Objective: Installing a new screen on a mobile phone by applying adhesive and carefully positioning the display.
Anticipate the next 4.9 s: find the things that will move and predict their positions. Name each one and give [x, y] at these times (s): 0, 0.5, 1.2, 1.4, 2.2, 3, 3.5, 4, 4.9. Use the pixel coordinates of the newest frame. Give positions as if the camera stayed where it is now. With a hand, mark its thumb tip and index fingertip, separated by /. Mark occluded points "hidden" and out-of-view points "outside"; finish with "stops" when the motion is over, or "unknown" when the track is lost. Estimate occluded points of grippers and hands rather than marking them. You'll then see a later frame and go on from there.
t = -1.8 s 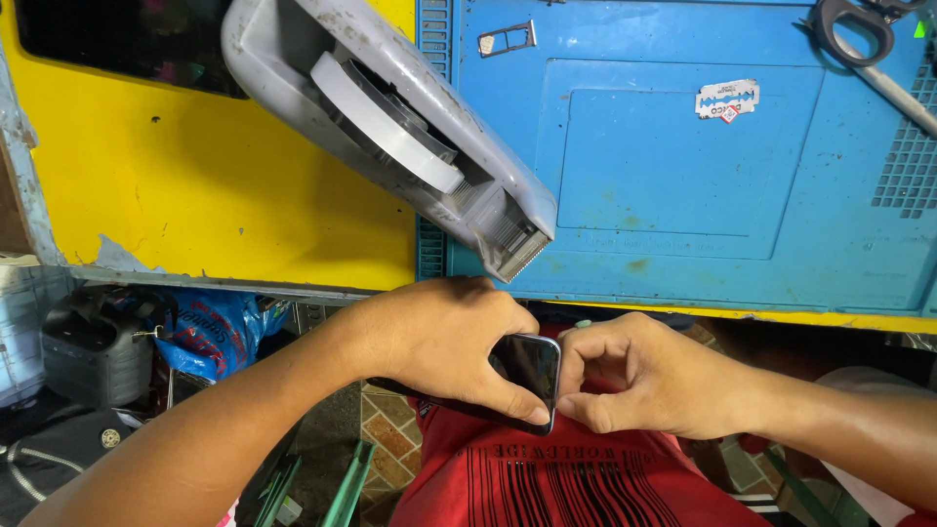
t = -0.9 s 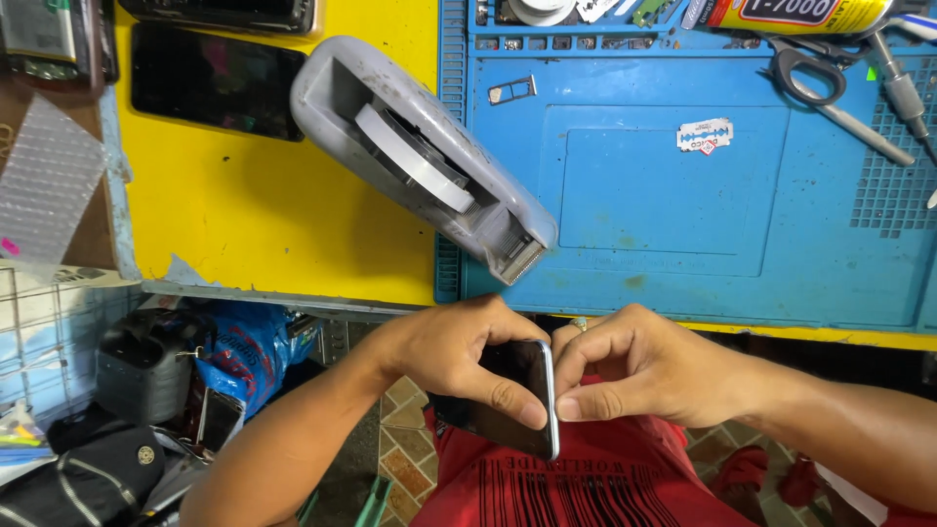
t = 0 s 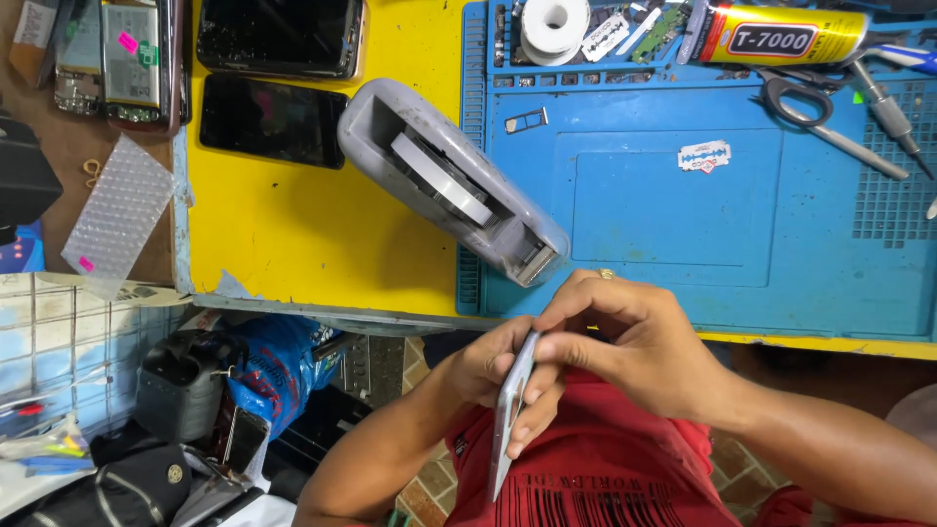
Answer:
smartphone with black screen and silver-blue frame: [509, 413] [653, 322] [657, 281] [651, 287] [729, 324] [592, 376] [555, 365] [521, 354] [522, 393]
gray tape dispenser: [448, 180] [448, 180] [448, 180] [448, 180] [448, 180] [448, 180] [448, 180] [448, 180] [243, 234]
left hand: [503, 364]/[529, 400] [603, 257]/[687, 264] [588, 240]/[660, 211] [606, 252]/[660, 204] [604, 329]/[646, 264] [577, 397]/[567, 375] [543, 380]/[544, 359] [512, 360]/[508, 349] [530, 397]/[520, 387]
right hand: [541, 348]/[538, 333] [727, 370]/[687, 356] [686, 359]/[683, 303] [659, 374]/[673, 319] [771, 368]/[812, 305] [601, 393]/[602, 363] [562, 387]/[561, 358] [579, 351]/[584, 311] [345, 251]/[318, 161]

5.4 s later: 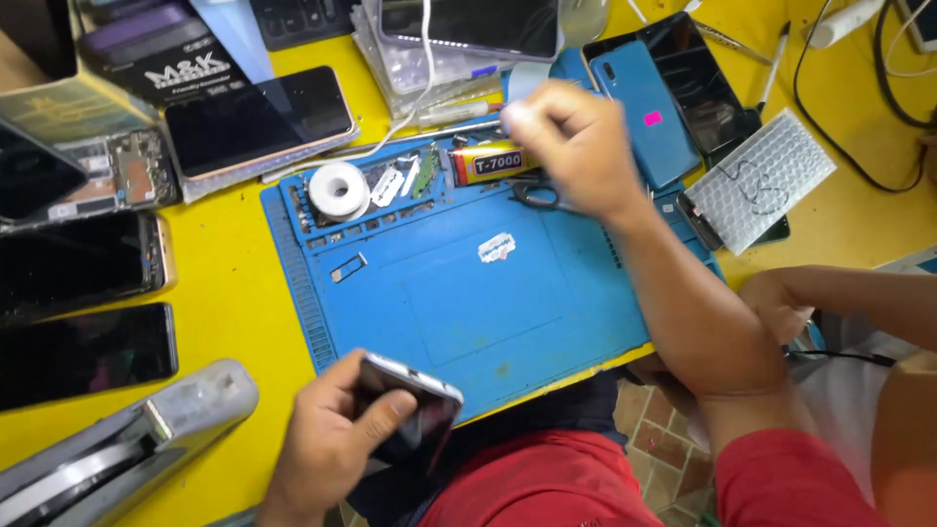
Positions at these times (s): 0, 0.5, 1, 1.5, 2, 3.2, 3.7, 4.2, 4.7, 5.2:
smartphone with black screen and silver-blue frame: [410, 414] [396, 269] [430, 342] [436, 330] [441, 328] [442, 328] [375, 275] [432, 292] [448, 291] [449, 291]
T-7000 glue tube: [495, 161] [503, 155] [486, 280] [497, 282] [498, 278] [499, 282] [450, 313] [638, 200] [621, 290] [618, 290]
small black glue cap: hidden [565, 138] [541, 212] [518, 286] [521, 274] [559, 238] [553, 251] stops
left hand: [408, 400]/[400, 395] [398, 224]/[396, 213] [464, 308]/[465, 299] [469, 290]/[472, 284] [470, 290]/[472, 285] [468, 297]/[472, 288] [354, 225]/[368, 251] [450, 301]/[430, 274] [467, 305]/[450, 284] [470, 304]/[452, 280]
right hand: [508, 117]/[517, 139] [561, 150]/[564, 140] [509, 270]/[513, 280] [517, 278]/[515, 279] [510, 285]/[506, 263] [546, 243]/[540, 229] [468, 321]/[477, 299] [599, 235]/[622, 187] [583, 305]/[578, 267] [583, 304]/[580, 270]

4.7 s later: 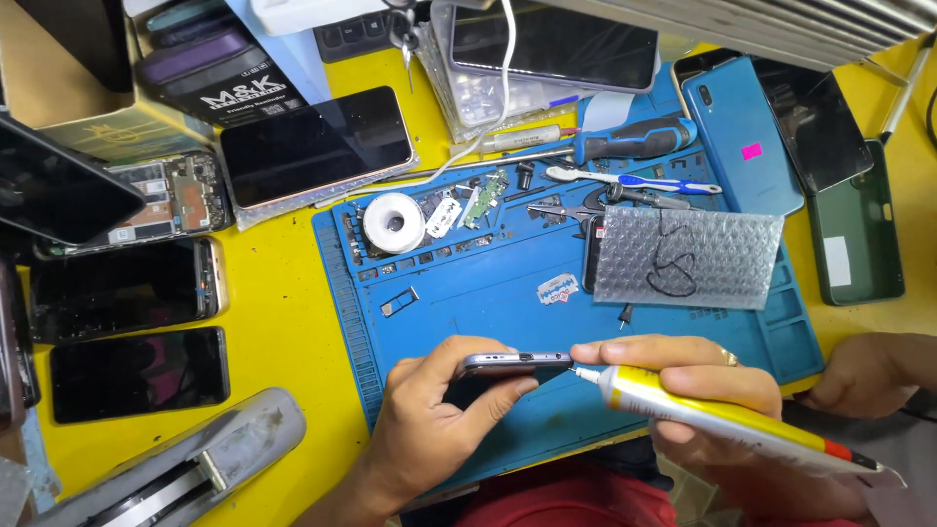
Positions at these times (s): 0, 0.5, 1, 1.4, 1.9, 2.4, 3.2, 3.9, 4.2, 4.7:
smartphone with black screen and silver-blue frame: [508, 369] [509, 369] [516, 372] [515, 370] [515, 372] [518, 371] [509, 379] [506, 384] [503, 386] [496, 388]
T-7000 glue tube: [725, 420] [717, 412] [722, 408] [721, 401] [719, 403] [715, 405] [680, 423] [655, 443] [647, 447] [627, 464]
left hand: [529, 388]/[511, 360] [531, 387]/[513, 357] [536, 386]/[515, 358] [538, 386]/[517, 360] [538, 387]/[518, 361] [540, 387]/[516, 362] [541, 393]/[521, 372] [542, 400]/[522, 375] [536, 397]/[520, 372] [521, 405]/[516, 374]
right hand: [674, 429]/[671, 381] [672, 421]/[670, 378] [677, 417]/[673, 373] [676, 411]/[671, 374] [674, 417]/[666, 378] [666, 416]/[662, 371] [641, 432]/[633, 389] [607, 446]/[608, 406] [584, 449]/[598, 398] [583, 489]/[559, 436]

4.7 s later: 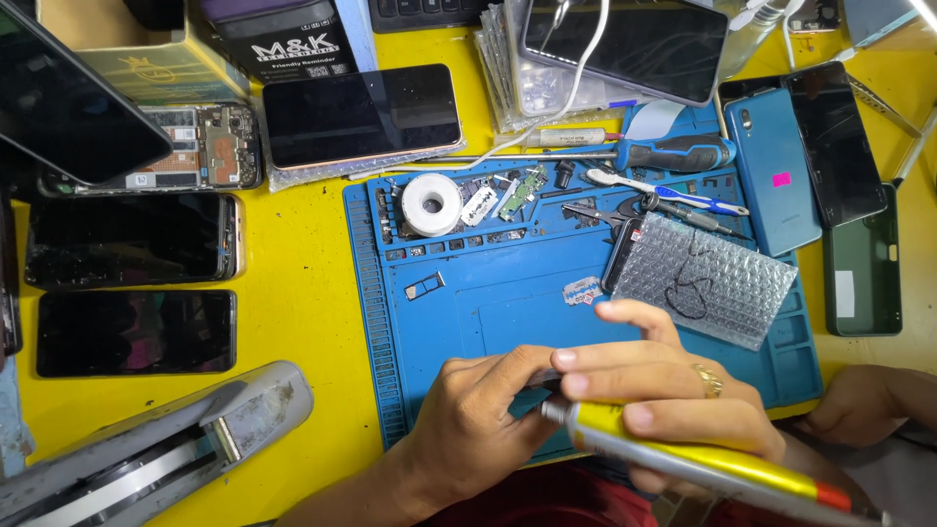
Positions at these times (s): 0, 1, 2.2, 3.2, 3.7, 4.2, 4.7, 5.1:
smartphone with black screen and silver-blue frame: [543, 379] [498, 388] outside outside outside outside outside outside
gray tape dispenser: [155, 463] [155, 463] [119, 495] [325, 438] [324, 428] stops
T-7000 glue tube: [703, 461] [632, 326] [573, 338] stops
small piece of clear tape: hidden hidden hidden hidden [419, 515] [451, 503] [471, 494] [493, 488]
left hand: [570, 399]/[563, 367] [484, 348]/[496, 341] outside/[365, 519] outside outside outside outside outside
right hand: [652, 484]/[634, 429] [612, 361]/[611, 323] [252, 491]/[208, 412] outside/[411, 474] [428, 520]/[420, 519] [455, 509]/[459, 512] [476, 496]/[474, 498] [502, 491]/[510, 499]

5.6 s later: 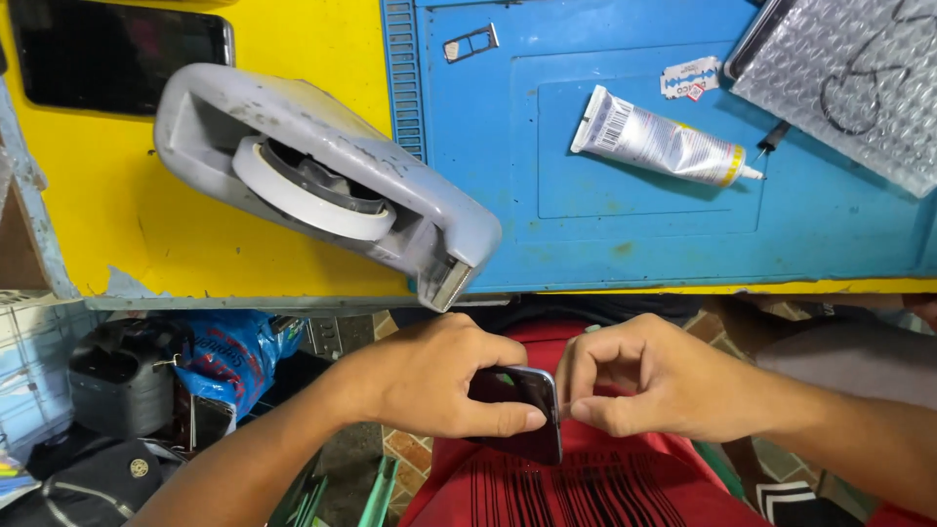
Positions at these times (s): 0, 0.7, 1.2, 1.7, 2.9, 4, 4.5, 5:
smartphone with black screen and silver-blue frame: [521, 407] [524, 397] [526, 398] [524, 416] [460, 441] [394, 351] [410, 351] [420, 381]
small piece of clear tape: hidden hidden hidden hidden hidden [449, 290] [485, 312] [497, 269]
left hand: [536, 420]/[498, 405] [548, 421]/[489, 394] [546, 400]/[493, 396] [535, 438]/[510, 419] [463, 429]/[494, 414] [411, 372]/[388, 357] [439, 384]/[424, 346] [436, 433]/[454, 348]
right hand: [573, 416]/[589, 422] [568, 408]/[584, 417] [566, 406]/[585, 416] [564, 418]/[572, 424] [512, 359]/[512, 355] [456, 293]/[457, 288] [497, 317]/[494, 316] [505, 274]/[505, 275]

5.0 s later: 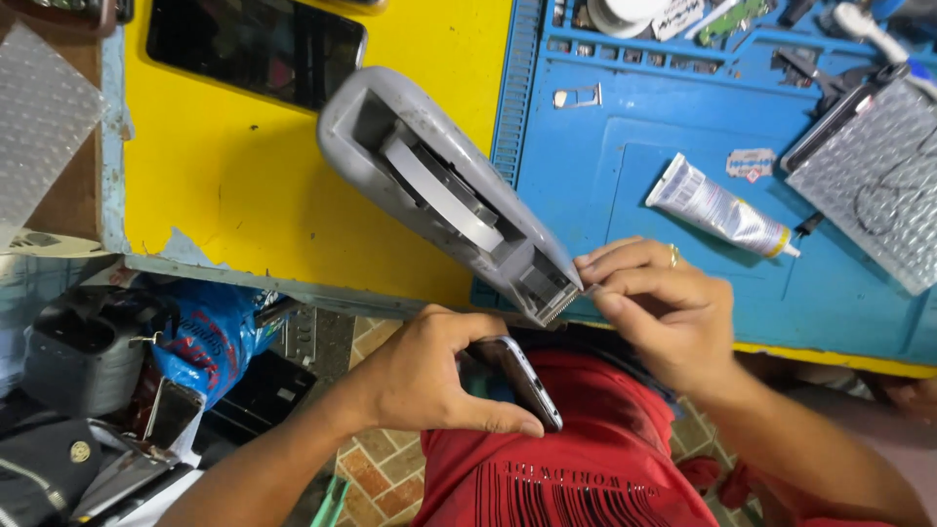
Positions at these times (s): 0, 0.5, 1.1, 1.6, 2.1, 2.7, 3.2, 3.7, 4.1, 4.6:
smartphone with black screen and silver-blue frame: [515, 381] [540, 399] [551, 403] [552, 411] [552, 431] [547, 443] [715, 373] [717, 362] [725, 336] [700, 359]
gray tape dispenser: [447, 193] [447, 193] [447, 193] [447, 193] [447, 193] [447, 193] [447, 193] [447, 193] [456, 199] [389, 256]
small piece of clear tape: [590, 290] [586, 440] [584, 447] [592, 455] [574, 464] hidden hidden hidden hidden hidden
left hand: [537, 430]/[544, 356] [561, 455]/[529, 373] [578, 463]/[511, 395] [570, 453]/[550, 421] [554, 474]/[543, 428] [534, 479]/[546, 433] [700, 353]/[703, 362] [673, 408]/[678, 362] [600, 314]/[494, 283] [422, 379]/[375, 383]
right hand: [597, 295]/[598, 297] [598, 448]/[616, 454] [594, 453]/[612, 458] [603, 460]/[608, 466] [583, 470]/[575, 473] [559, 464]/[599, 431] [790, 509]/[709, 383] [751, 360]/[741, 311] [737, 327]/[734, 278] [770, 330]/[667, 309]

